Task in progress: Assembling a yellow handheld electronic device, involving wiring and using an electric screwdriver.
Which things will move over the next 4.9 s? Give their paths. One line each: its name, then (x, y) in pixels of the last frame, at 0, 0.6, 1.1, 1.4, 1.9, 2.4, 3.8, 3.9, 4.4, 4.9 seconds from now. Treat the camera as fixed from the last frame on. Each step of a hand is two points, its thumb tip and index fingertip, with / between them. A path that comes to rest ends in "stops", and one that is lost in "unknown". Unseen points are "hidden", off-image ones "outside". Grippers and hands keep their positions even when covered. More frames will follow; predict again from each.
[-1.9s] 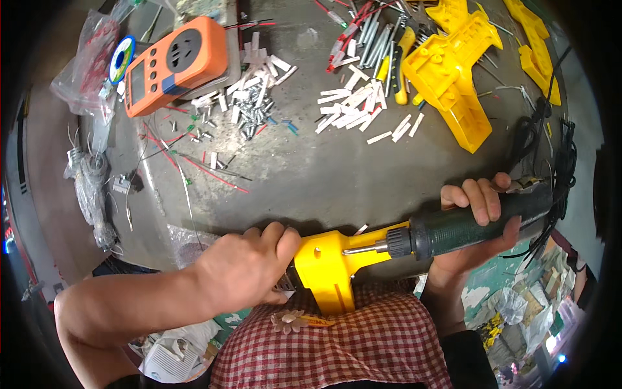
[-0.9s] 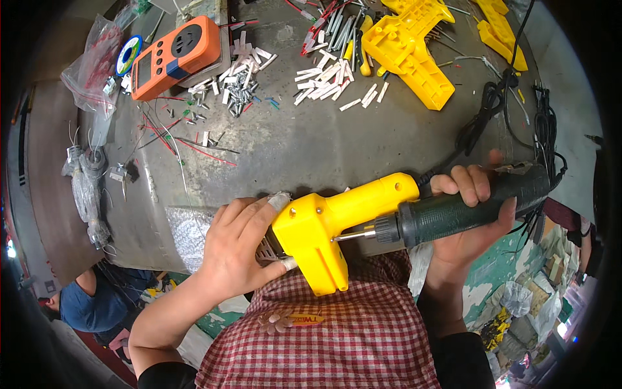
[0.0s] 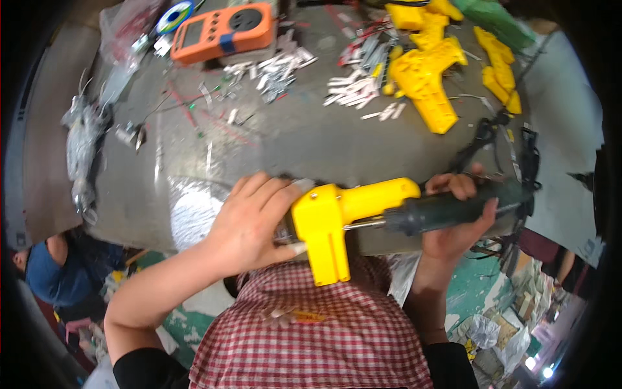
yellow handheld welder with round plate and black cord: (319, 216) (314, 218) (318, 210) (331, 205) (317, 160) (315, 162) (319, 199) stops
dark green electric screwdriver: (452, 209) (519, 165) (519, 165) (519, 165) (519, 165) (519, 165) (549, 177) (554, 191) (459, 181) (454, 177)
yellow-handled pliers: (392, 70) (392, 70) (426, 88) (436, 75) (417, 247) (324, 218) (384, 75) stops
yellow plastic housing half: (426, 80) (426, 80) (496, 114) (492, 113) (461, 94) stops
left hand: (295, 248)/(303, 186) (242, 254)/(249, 202) (221, 268)/(223, 229) (179, 231)/(191, 202) (196, 160)/(210, 124) (200, 162)/(210, 124) (235, 262)/(217, 222) (264, 252)/(249, 195) (286, 230)/(294, 168) (274, 232)/(291, 157)
right hand: (504, 204)/(488, 168) (490, 131)/(496, 127) (430, 77)/(435, 70) (431, 79)/(440, 66) (428, 272)/(417, 234) (316, 264)/(310, 242) (542, 183)/(539, 165) (562, 197)/(550, 159) (508, 170)/(490, 141) (494, 163)/(479, 141)

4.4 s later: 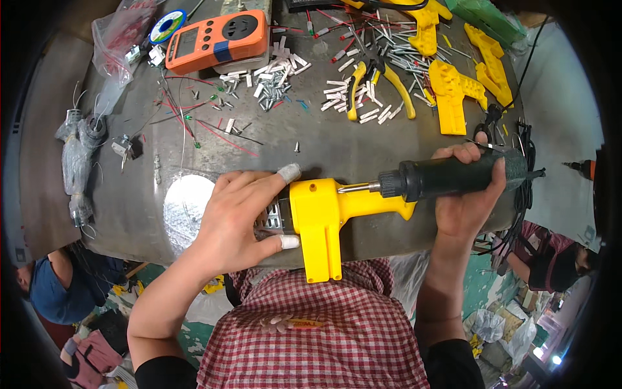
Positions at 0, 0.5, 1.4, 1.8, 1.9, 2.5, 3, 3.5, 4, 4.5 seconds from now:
dark green electric screwdriver: (455, 177) (449, 173) (460, 198) (459, 206) (456, 205) (454, 205) (453, 206) (479, 205) (490, 207) (505, 205)
small silver screw: (296, 147) (296, 147) (296, 147) (296, 147) (296, 147) (296, 147) (296, 147) (296, 147) (311, 171) hidden
left hand: (287, 236)/(292, 175) (275, 239)/(289, 163) (281, 238)/(286, 158) (282, 238)/(284, 159) (282, 238)/(285, 160) (281, 238)/(293, 169) (283, 239)/(297, 162) (280, 219)/(298, 164) (299, 174)/(309, 149) (300, 234)/(309, 167)
right hand: (502, 162)/(483, 136) (489, 157)/(472, 137) (506, 184)/(490, 153) (510, 197)/(494, 159) (507, 196)/(491, 159) (495, 197)/(482, 168) (496, 198)/(482, 169) (522, 204)/(511, 171) (536, 207)/(526, 171) (570, 235)/(554, 130)

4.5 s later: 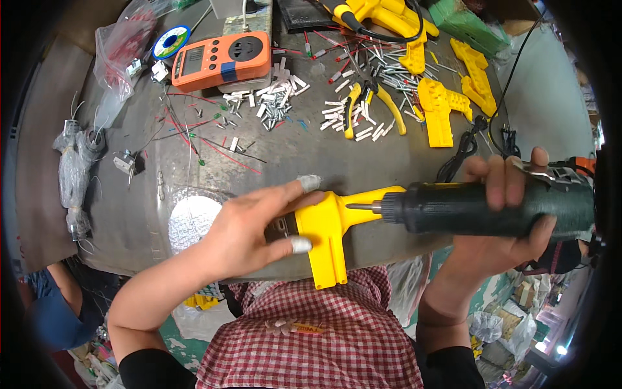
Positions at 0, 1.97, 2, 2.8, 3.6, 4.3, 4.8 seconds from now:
yellow handheld welder with round plate and black cord: (319, 220) (320, 242) (324, 245) (316, 204) (287, 273) (217, 314) (254, 310)
dark green electric screwdriver: (491, 208) (412, 199) (403, 183) (502, 150) (505, 172) stops
left hand: (303, 246)/(311, 184) (304, 236)/(303, 198) (300, 236)/(298, 200) (282, 247)/(276, 191) (231, 283)/(226, 300) (213, 313)/(186, 311) (254, 323)/(256, 287)
right hand: (553, 227)/(534, 138) (298, 257)/(302, 173) (297, 243)/(309, 163) (495, 167)/(512, 155) (499, 189)/(507, 191) (405, 241)/(433, 233) (404, 186)/(402, 158)

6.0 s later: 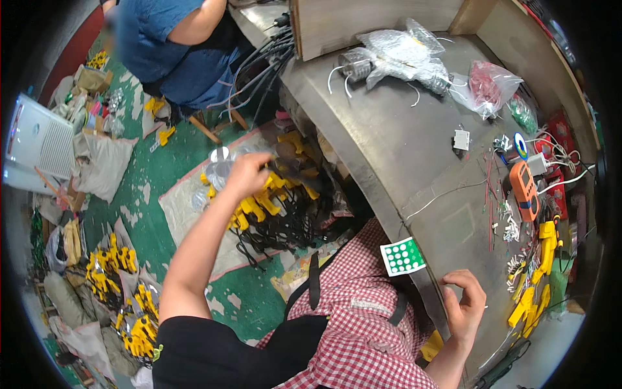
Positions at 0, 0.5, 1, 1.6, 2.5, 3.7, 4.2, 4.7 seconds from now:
yellow plastic housing half: (522, 309) (522, 309) (522, 309) (522, 309) (522, 309) (523, 311) (511, 284) (506, 238)
bubble-wrapped round heating plate: (403, 53) (403, 53) (420, 48) (454, 265) (464, 269) (463, 277) (495, 302) (495, 302)
black spacer ring: hidden hidden hidden hidden (538, 257) (470, 295) (489, 306) (489, 306)
left hand: (265, 172)/(269, 164) (383, 140)/(385, 140) (437, 60)/(426, 24) (442, 302)/(475, 277) (463, 300)/(476, 304) (447, 309)/(470, 303) (491, 275)/(506, 266) (488, 243)/(487, 218)
right hand: (441, 291)/(446, 281) (439, 274)/(439, 267) (470, 295)/(472, 289) (534, 259)/(536, 255) (532, 262)/(536, 251) (499, 313)/(517, 309) (520, 308)/(522, 305) (517, 302)/(517, 299)

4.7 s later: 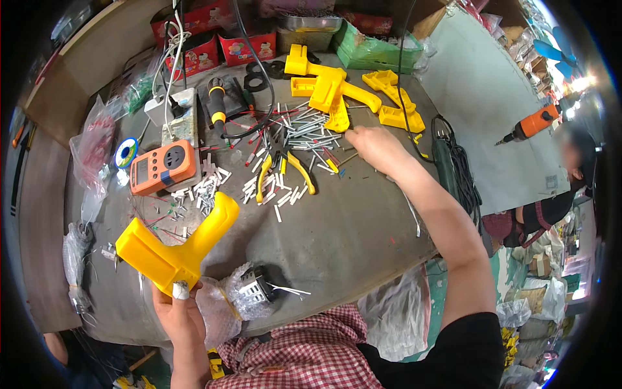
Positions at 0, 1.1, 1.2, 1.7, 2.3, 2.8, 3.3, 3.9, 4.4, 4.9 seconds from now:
yellow plastic housing half: (177, 255) (205, 255) (205, 262) (265, 301) (234, 287) (235, 281) (229, 280) (242, 275) (273, 275) (276, 269)
bubble-wrapped round heating plate: (233, 301) (233, 301) (233, 301) (233, 301) (233, 301) (233, 301) (233, 301) (233, 301) (209, 307) (209, 305)
long silver screw: hidden (263, 207) (227, 241) (249, 257) (278, 276) (269, 290) (286, 274) hidden hidden hidden
long silver screw: hidden (290, 216) (259, 259) (306, 307) hidden hidden (253, 246) (231, 271) hidden hidden
left hand: (178, 284)/(165, 261) (209, 280)/(186, 248) (215, 287)/(190, 250) (265, 310)/(240, 262) (245, 293)/(226, 253) (245, 289)/(220, 255) (243, 284)/(228, 234) (266, 286)/(250, 227) (282, 298)/(266, 261) (277, 303)/(261, 265)
right hand: (359, 144)/(356, 142) (298, 211)/(285, 200) (274, 240)/(253, 231) (298, 297)/(285, 296) (313, 281)/(301, 270) (295, 291)/(282, 283) (313, 284)/(284, 259) (281, 341)/(228, 313) (324, 286)/(302, 258) (337, 270)/(307, 245)

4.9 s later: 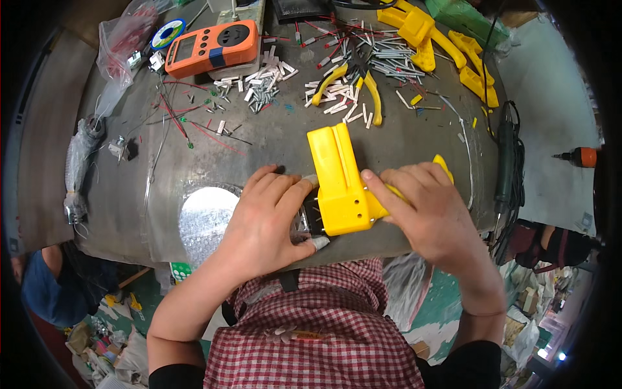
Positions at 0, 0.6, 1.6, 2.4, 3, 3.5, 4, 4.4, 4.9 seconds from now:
dark green electric screwdriver: (505, 167) (504, 148) (461, 210) (457, 201) (457, 196) (454, 189) (464, 203) (462, 211) (452, 217)
yellow plastic housing half: (348, 190) (331, 199) (335, 211) (336, 212) (340, 209) (338, 206) (335, 197) stops
bubble-wrapped round heating plate: (228, 224) (214, 222) (222, 227) (220, 225) (221, 227) (221, 223) (216, 214) (214, 211) (214, 222)
black spacer ring: (313, 212) hidden (301, 231) (301, 233) (306, 231) (307, 229) (298, 209) (291, 209) (295, 221)
long silver screw: hidden hidden (354, 245) (355, 247) (359, 244) (360, 239) (356, 227) (349, 226) (351, 228)
long silver screw: hidden hidden (353, 221) (352, 218) (357, 213) (357, 208) hidden hidden hidden
left hand: (312, 239)/(310, 185) (303, 240)/(297, 193) (307, 252)/(308, 205) (301, 254)/(307, 204) (312, 253)/(308, 203) (315, 251)/(307, 195) (301, 234)/(295, 184) (301, 235)/(295, 190) (298, 243)/(299, 193)
right hand: (400, 215)/(376, 175) (492, 169)/(511, 154) (500, 200)/(487, 173) (498, 189)/(484, 163) (495, 187)/(482, 161) (496, 179)/(480, 153) (504, 191)/(489, 164) (507, 204)/(494, 172) (492, 212)/(483, 184)

